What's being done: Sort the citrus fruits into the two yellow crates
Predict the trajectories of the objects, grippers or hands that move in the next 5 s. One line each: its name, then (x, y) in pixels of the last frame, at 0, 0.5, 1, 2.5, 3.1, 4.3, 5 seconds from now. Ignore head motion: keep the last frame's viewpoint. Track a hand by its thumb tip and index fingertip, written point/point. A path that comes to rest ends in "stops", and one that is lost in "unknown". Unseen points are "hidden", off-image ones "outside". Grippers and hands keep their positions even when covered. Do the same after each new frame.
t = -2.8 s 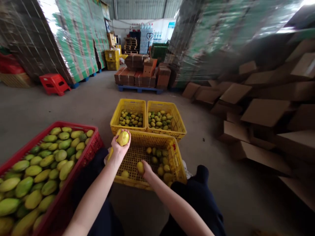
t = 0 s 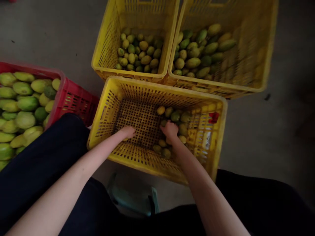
large green lemon: hidden (287, 164) hidden hidden hidden (204, 170) (212, 170)
small pale yellow lemon: hidden hidden (187, 131) hidden hidden (125, 137) (116, 129)
left hand: (135, 123)/(134, 122) (146, 137)/(150, 133) (195, 138)/(192, 129) unknown
right hand: (161, 125)/(167, 122) (282, 160)/(274, 153) unknown

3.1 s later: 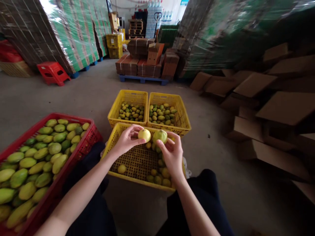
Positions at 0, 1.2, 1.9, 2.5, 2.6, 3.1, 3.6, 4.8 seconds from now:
large green lemon: (159, 138) (156, 142) (158, 142) (156, 146) (156, 146) (156, 149) (154, 144) (168, 132)
small pale yellow lemon: (144, 136) (135, 137) (133, 133) (135, 138) (136, 138) (134, 137) (132, 137) (135, 126)
left hand: (147, 140)/(143, 131) (136, 126)/(138, 132) (129, 123)/(137, 129) (133, 128)/(136, 131) (134, 128)/(138, 133) (131, 129)/(135, 132) (126, 131)/(133, 129) (137, 130)/(133, 122)
right hand: (158, 140)/(164, 135) (160, 135)/(156, 137) (161, 135)/(160, 137) (160, 136)/(157, 140) (158, 138)/(157, 140) (158, 136)/(150, 141) (156, 139)/(154, 137) (165, 137)/(172, 127)

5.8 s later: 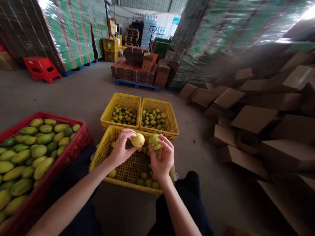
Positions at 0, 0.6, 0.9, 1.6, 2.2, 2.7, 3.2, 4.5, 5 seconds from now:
large green lemon: (155, 142) (148, 146) (149, 145) (149, 154) (160, 150) (149, 153) (158, 117) hidden hidden
small pale yellow lemon: (138, 140) (137, 141) (135, 140) (127, 144) (134, 199) hidden hidden hidden hidden
large bumpy yellow-green lemon: hidden hidden hidden hidden hidden hidden hidden (144, 142) (164, 152)
left hand: (141, 147)/(135, 136) (136, 133)/(140, 142) (134, 135)/(140, 138) (126, 135)/(134, 138) (147, 197)/(143, 204) (109, 125)/(114, 122) (121, 170)/(121, 166) (127, 170)/(128, 168) unknown
right hand: (152, 147)/(158, 142) (151, 137)/(146, 142) (152, 139)/(147, 140) (151, 143)/(144, 144) (161, 143)/(159, 141) (149, 146)/(147, 146) (166, 123)/(162, 124) (144, 140)/(140, 141) (164, 142)/(160, 144)

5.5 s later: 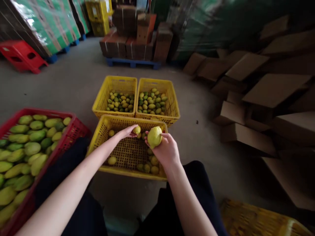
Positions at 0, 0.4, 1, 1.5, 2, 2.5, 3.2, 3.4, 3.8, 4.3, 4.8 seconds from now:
large bumpy yellow-green lemon: (155, 136) (141, 125) (138, 126) (139, 127) (139, 131) (140, 126) (143, 127) (141, 126) (143, 125) (146, 127) (142, 129)
small pointed yellow lemon: (137, 130) (120, 119) (124, 124) (123, 127) (125, 127) (126, 124) (126, 122) (127, 122) (124, 123) (125, 124) (124, 126)
left hand: (139, 125)/(139, 132) (123, 121)/(122, 116) (129, 133)/(124, 118) (127, 135)/(123, 122) (122, 115)/(129, 130) (123, 123)/(129, 118) (124, 119)/(129, 121) (123, 118)/(127, 118) (123, 117)/(128, 117) (122, 117)/(127, 120) (124, 119)/(128, 121)
right hand: (159, 133)/(155, 130) (138, 125)/(142, 118) (133, 132)/(141, 123) (137, 132)/(141, 128) (141, 122)/(136, 126) (144, 126)/(144, 119) (146, 123)/(144, 122) (147, 123)/(143, 120) (147, 122)/(143, 121) (148, 123)/(147, 122) (144, 123)/(140, 124)

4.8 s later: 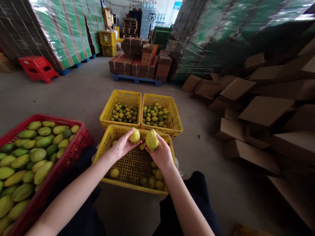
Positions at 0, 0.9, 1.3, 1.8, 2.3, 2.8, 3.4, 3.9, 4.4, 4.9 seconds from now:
large bumpy yellow-green lemon: (152, 140) (150, 142) (150, 140) (154, 138) (154, 140) (152, 148) (162, 146) (156, 156) (149, 161) hidden
small pointed yellow lemon: (134, 136) (135, 136) (137, 136) (137, 135) (135, 137) (130, 143) (137, 176) hidden hidden hidden
left hand: (135, 129)/(139, 131) (136, 132)/(140, 133) (136, 131)/(140, 132) (141, 143)/(136, 130) (140, 138)/(137, 130) (129, 133)/(135, 131) (141, 168)/(143, 168) (122, 137)/(128, 138) (118, 169)/(118, 167) (118, 171)/(118, 169)
right hand: (154, 134)/(150, 134) (150, 138)/(148, 137) (153, 137)/(151, 136) (147, 143)/(158, 136) (151, 141)/(159, 135) (155, 140)/(150, 132) (162, 140)/(160, 135) (155, 145)/(151, 143) (151, 147)/(150, 147) (159, 158)/(156, 155)

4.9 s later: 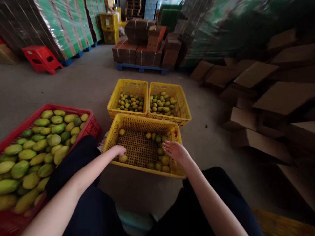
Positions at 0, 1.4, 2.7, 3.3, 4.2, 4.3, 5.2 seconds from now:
plump yellow lemon: (123, 157) hidden (144, 125) (147, 129) (144, 130) stops
large yellow lemon: hidden (164, 153) (166, 131) (166, 128) (164, 133) (164, 134) (158, 134)
right hand: (168, 144)/(165, 141) (164, 145)/(164, 145) (166, 135)/(166, 129) (161, 134)/(168, 122) (156, 143)/(169, 129) (157, 141)/(167, 126) (161, 127)/(157, 131)

